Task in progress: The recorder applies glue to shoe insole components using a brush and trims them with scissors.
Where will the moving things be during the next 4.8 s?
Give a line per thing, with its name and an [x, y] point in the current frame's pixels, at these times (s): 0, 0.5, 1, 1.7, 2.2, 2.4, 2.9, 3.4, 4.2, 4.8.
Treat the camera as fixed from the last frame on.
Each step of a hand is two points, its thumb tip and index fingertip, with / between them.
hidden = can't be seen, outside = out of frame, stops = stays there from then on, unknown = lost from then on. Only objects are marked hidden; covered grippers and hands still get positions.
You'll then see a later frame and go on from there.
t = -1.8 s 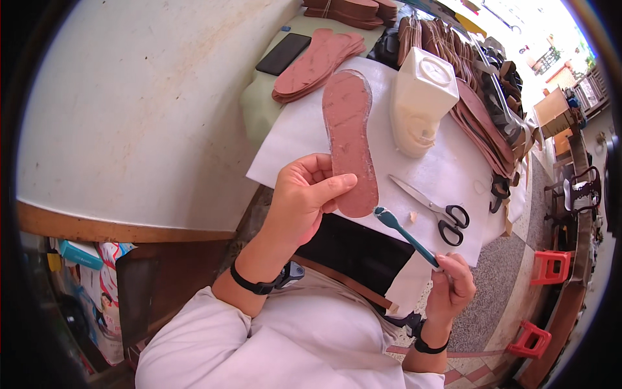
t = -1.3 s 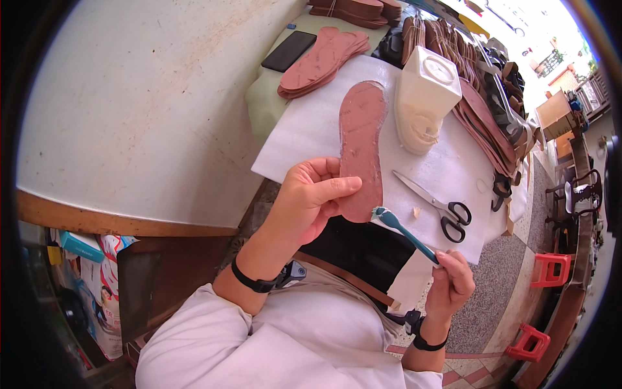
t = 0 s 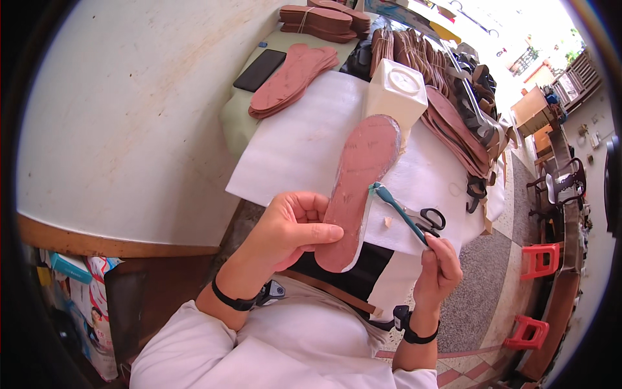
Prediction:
reddish-brown shoe insole: [354, 190] [363, 200] [368, 201] [372, 196] [295, 176] [264, 169] [262, 131] [331, 221] [339, 224] [334, 226]
teal toothbrush: [404, 216] [433, 198] [442, 192] [442, 190] [459, 199] [455, 201] [446, 207] [410, 209] [388, 195] [392, 201]
left hand: [336, 230]/[340, 217] [337, 243]/[343, 228] [333, 250]/[339, 236] [324, 233]/[331, 224] [264, 186]/[256, 156] [245, 173]/[200, 124] [268, 140]/[219, 99] [333, 219]/[308, 159] [338, 223]/[316, 167] [336, 217]/[312, 163]
right hand: [426, 248]/[428, 235] [447, 238]/[448, 227] [455, 233]/[457, 222] [457, 235]/[462, 220] [465, 252]/[472, 235] [464, 253]/[469, 236] [461, 254]/[464, 238] [441, 255]/[445, 240] [415, 234]/[420, 217] [418, 240]/[424, 223]

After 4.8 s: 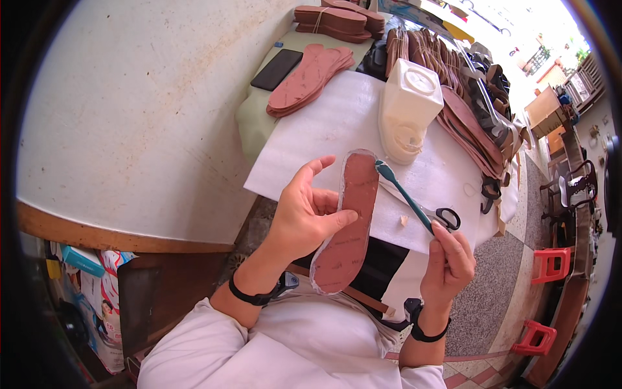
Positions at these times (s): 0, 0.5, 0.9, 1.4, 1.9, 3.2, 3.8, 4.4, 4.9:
reddish-brown shoe insole: [351, 224] [347, 224] [344, 223] [342, 222] [343, 233] [326, 200] [284, 156] [310, 167] [322, 167]
teal toothbrush: [408, 199] [404, 209] [401, 220] [403, 240] [403, 230] [453, 204] [469, 199] [434, 151] [431, 151]
left hand: [353, 215]/[330, 162] [351, 210]/[330, 161] [347, 203]/[330, 160] [344, 199]/[330, 158] [347, 211]/[339, 169] [321, 190]/[312, 147] [268, 152]/[250, 123] [293, 157]/[278, 132] [306, 155]/[296, 131]
right hand: [433, 238]/[439, 222] [429, 247]/[434, 232] [427, 256]/[431, 242] [433, 269]/[433, 258] [432, 258]/[433, 246] [466, 244]/[467, 231] [482, 240]/[483, 225] [452, 173]/[453, 167] [447, 178]/[453, 158]

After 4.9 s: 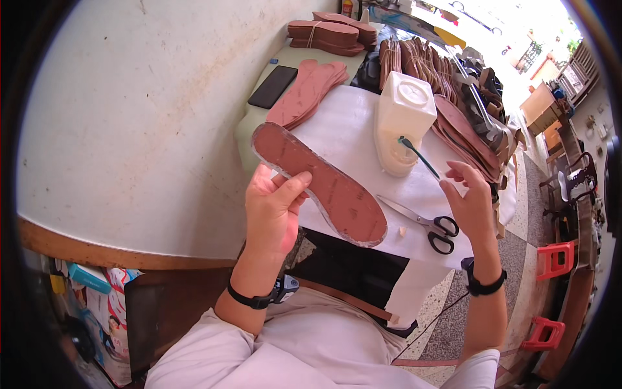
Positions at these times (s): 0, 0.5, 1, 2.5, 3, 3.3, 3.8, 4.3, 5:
reddish-brown shoe insole: [321, 185] [332, 186] [336, 169] [321, 193] [329, 189] [334, 192] [340, 195] [348, 198] [356, 222]
teal toothbrush: [426, 162] [426, 162] [426, 162] [423, 161] [430, 161] [436, 167] [437, 168] [434, 171] [413, 254]
left hand: [305, 174]/[294, 151] [327, 184]/[308, 148] [357, 220]/[347, 184] [334, 215]/[336, 197] [337, 210]/[340, 194] [341, 215]/[344, 198] [342, 216]/[347, 202] [349, 216]/[354, 204] [355, 224]/[362, 216]
right hand: [444, 187]/[448, 166] [375, 215]/[378, 171] [392, 193]/[394, 161] [439, 186]/[443, 178] [450, 184]/[450, 170] [457, 188]/[455, 179] [458, 189]/[454, 187] [458, 198]/[454, 189] [449, 263]/[445, 248]

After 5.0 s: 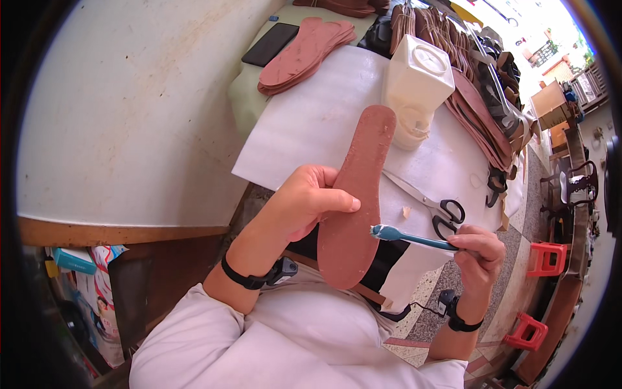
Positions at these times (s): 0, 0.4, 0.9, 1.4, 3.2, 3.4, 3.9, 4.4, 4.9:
reddish-brown shoe insole: [356, 198] [356, 214] [358, 221] [362, 224] [369, 219] [363, 204] [345, 175] [334, 173] [326, 163]
teal toothbrush: [416, 239] [424, 221] [435, 194] [448, 173] [436, 175] [451, 176] [412, 223] [407, 242] [398, 253]
left hand: [355, 202]/[363, 192] [352, 217]/[366, 206] [352, 230]/[368, 216] [356, 241]/[367, 230] [359, 238]/[364, 228] [357, 223]/[363, 209] [342, 186]/[349, 173] [328, 172]/[339, 169] [317, 158]/[327, 155]
right hand: [454, 255]/[452, 238] [454, 242]/[453, 226] [462, 222]/[463, 206] [472, 206]/[473, 191] [463, 213]/[468, 194] [477, 221]/[484, 203] [438, 254]/[445, 237] [433, 266]/[437, 252] [428, 275]/[433, 260]

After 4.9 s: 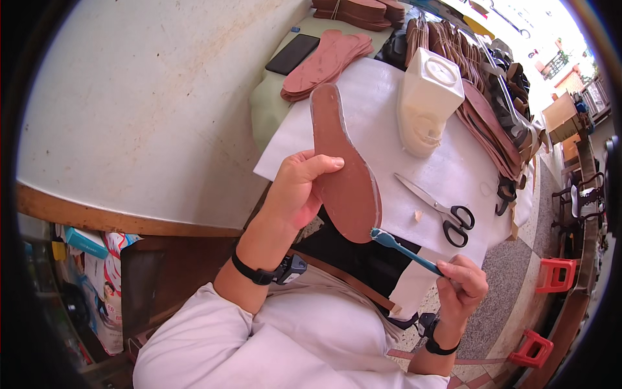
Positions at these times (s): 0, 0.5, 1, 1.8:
reddish-brown shoe insole: [343, 165] [354, 179] [335, 151] [336, 160]
teal toothbrush: [408, 253] [423, 220] [389, 232] [420, 230]
left hand: [335, 160]/[344, 158] [347, 174]/[357, 170] [327, 149]/[331, 139] [320, 149]/[322, 141]
right hand: [437, 277]/[442, 262] [447, 254]/[453, 240] [409, 269]/[417, 255] [434, 268]/[443, 256]

